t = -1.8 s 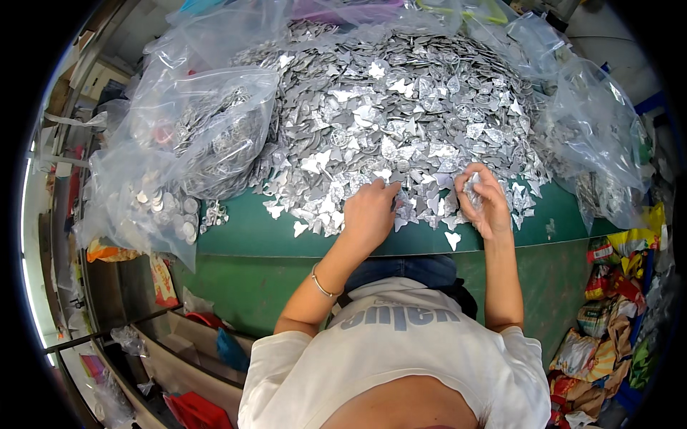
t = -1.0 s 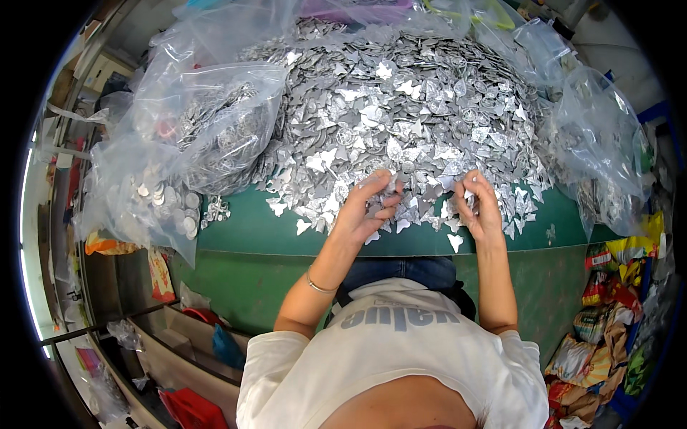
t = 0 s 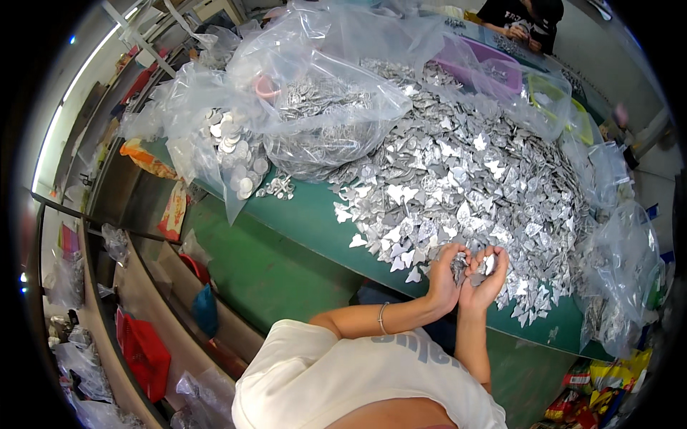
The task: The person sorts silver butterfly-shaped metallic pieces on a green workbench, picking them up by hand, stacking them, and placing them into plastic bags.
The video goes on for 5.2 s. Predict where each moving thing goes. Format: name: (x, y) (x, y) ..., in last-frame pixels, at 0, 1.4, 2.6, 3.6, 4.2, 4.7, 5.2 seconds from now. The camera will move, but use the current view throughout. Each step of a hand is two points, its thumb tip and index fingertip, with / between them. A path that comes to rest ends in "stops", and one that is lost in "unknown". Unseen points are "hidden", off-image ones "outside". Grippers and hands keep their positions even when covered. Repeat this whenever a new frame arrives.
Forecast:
handful of silver metal pieces: (460, 264) (453, 84) hidden hidden hidden hidden hidden
round silver disc: hidden hidden (472, 270) (235, 158) hidden hidden hidden
left hand: (455, 247)/(462, 250) (447, 74)/(448, 72) (467, 263)/(475, 267) (239, 156)/(231, 141) (306, 131)/(306, 116) (142, 278)/(153, 273) (159, 288)/(166, 248)
right hand: (502, 252)/(493, 251) (496, 274)/(490, 272) (479, 274)/(481, 271) (478, 261)/(486, 239) (489, 256)/(494, 241) (485, 254)/(489, 242) (484, 253)/(486, 244)

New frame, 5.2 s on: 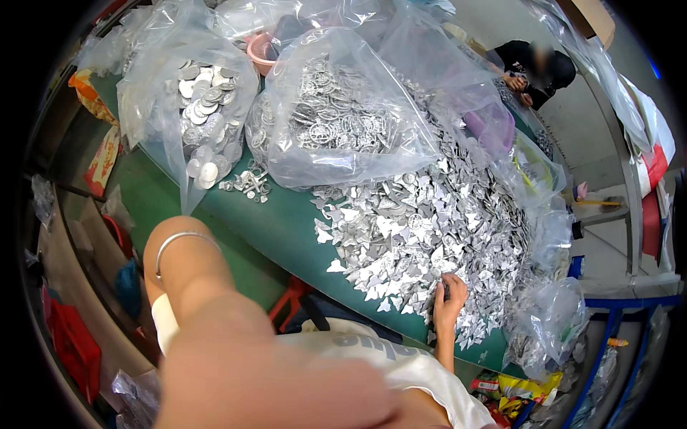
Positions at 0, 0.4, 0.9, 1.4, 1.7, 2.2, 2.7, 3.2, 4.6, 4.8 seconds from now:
clear plastic bag of openwork metal pieces: (335, 113) (335, 113) (335, 113) (331, 117) (324, 125) (323, 124) (322, 129) (322, 128) (356, 150) (356, 150)
left hand: outside (492, 427)/(502, 424) (374, 116)/(381, 8) (290, 137)/(301, 124) (296, 181)/(315, 153) (308, 184)/(321, 161) (324, 169)/(338, 151) (322, 165)/(327, 137) (427, 300)/(448, 289) (473, 368)/(500, 365)
right hand: (441, 286)/(444, 278) (452, 280)/(452, 276) (466, 244)/(467, 237) (380, 123)/(386, 100) (398, 148)/(390, 140) (391, 150)/(389, 148) (397, 149)/(394, 148) (395, 150)/(392, 149) (440, 275)/(442, 271) (435, 285)/(440, 280)

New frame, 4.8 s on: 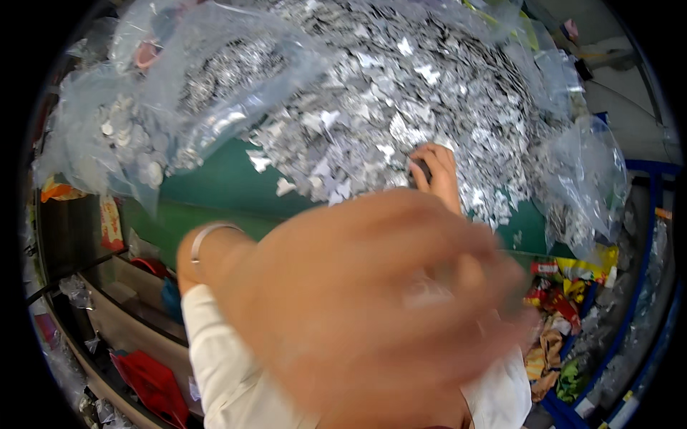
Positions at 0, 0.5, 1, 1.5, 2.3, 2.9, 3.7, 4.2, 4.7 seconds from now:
small silver metal piece: hidden hidden hidden hidden (455, 137) (502, 186) hidden hidden hidden
left hand: (422, 284)/(470, 274) outside unknown
right hand: (411, 165)/(413, 156) (402, 186)/(405, 177) (409, 185)/(416, 173) (459, 168)/(463, 157) (455, 139)/(457, 137) (502, 190)/(494, 183) (611, 191)/(613, 185) (479, 181)/(485, 163) (459, 180)/(464, 170)

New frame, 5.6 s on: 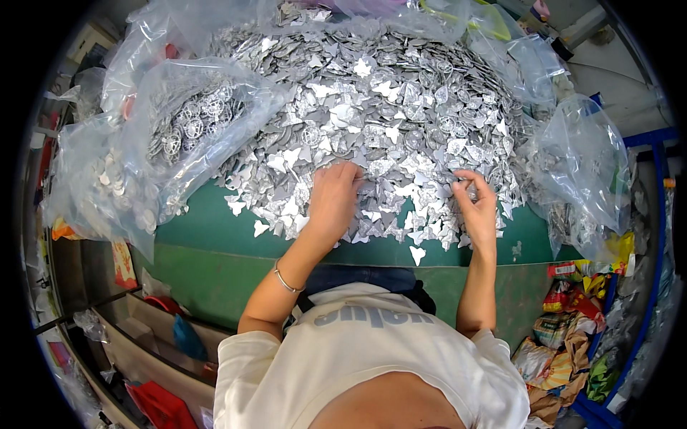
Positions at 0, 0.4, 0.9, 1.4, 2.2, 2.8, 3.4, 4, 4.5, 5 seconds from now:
left hand: (358, 184)/(359, 174) (376, 176)/(382, 160) (373, 177)/(381, 157) (374, 181)/(379, 165) (424, 149)/(430, 159) (430, 165)/(440, 158) (429, 161)/(441, 158) (409, 143)/(424, 140) (424, 152)/(435, 154) (420, 152)/(430, 153)
right hand: (457, 182)/(458, 175) (462, 186)/(463, 179) (457, 159)/(459, 144) (491, 158)/(492, 146) (495, 145)/(483, 140) (476, 121)/(472, 121) (444, 91)/(458, 85) (412, 154)/(416, 134) (175, 223)/(179, 173) (167, 259)/(148, 233)

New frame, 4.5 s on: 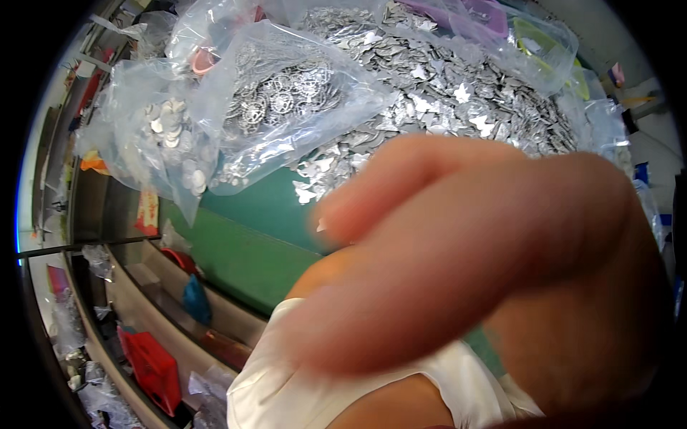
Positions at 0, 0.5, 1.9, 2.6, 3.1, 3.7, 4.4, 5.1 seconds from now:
stack of silver leaf-shaped pieces: hidden hidden hidden (476, 196) (479, 201) (476, 201) (462, 199) (461, 187)
small silver metal piece: hidden hidden hidden hidden hidden (486, 148) (586, 226) (640, 237)
left hand: (495, 189)/(502, 192) (492, 188)/(499, 190) (473, 181)/(482, 181) (477, 175)/(488, 178) (479, 177)/(491, 181) (482, 181)/(486, 175) (468, 177)/(470, 165) (462, 172)/(466, 161)
right hand: (289, 229)/(283, 165) (228, 244)/(208, 211) (292, 336)/(263, 313) (483, 148)/(487, 122) (512, 166)/(517, 161) (475, 146)/(486, 144) (595, 226)/(592, 226) (640, 232)/(639, 230)

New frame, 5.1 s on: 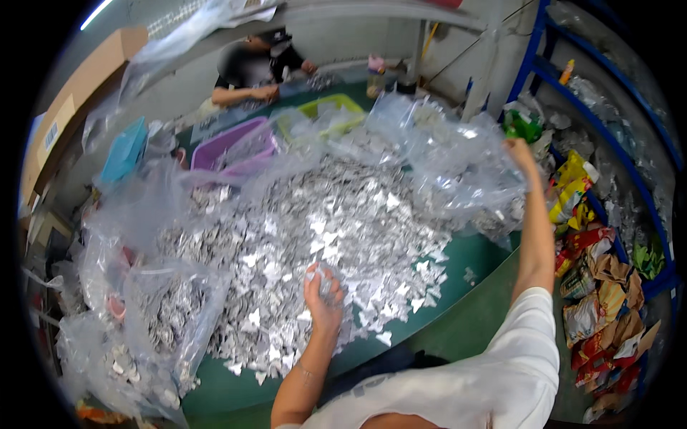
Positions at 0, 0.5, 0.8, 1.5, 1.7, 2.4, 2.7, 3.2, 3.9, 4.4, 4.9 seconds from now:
stack of silver leaf-shaped pieces: (324, 283) (332, 285) (333, 287) (321, 282) (321, 282) (326, 283) (328, 283) (328, 283) (328, 284) (335, 283) (343, 289)
left hand: (314, 274)/(314, 264) (322, 270)/(325, 260) (324, 272)/(327, 261) (300, 268)/(315, 257) (299, 270)/(315, 263) (300, 271)/(323, 260) (306, 268)/(325, 259) (311, 267)/(324, 263) (313, 268)/(325, 263) (317, 267)/(335, 261) (339, 270)/(343, 261)
right hand: (502, 141)/(501, 141) (401, 257)/(404, 229) (362, 283)/(371, 260) (418, 246)/(417, 238) (414, 256)/(415, 245) (381, 283)/(381, 275) (376, 283)/(370, 268) (413, 271)/(412, 259) (398, 275)/(402, 260) (398, 261)/(399, 257) (355, 239)/(362, 237)

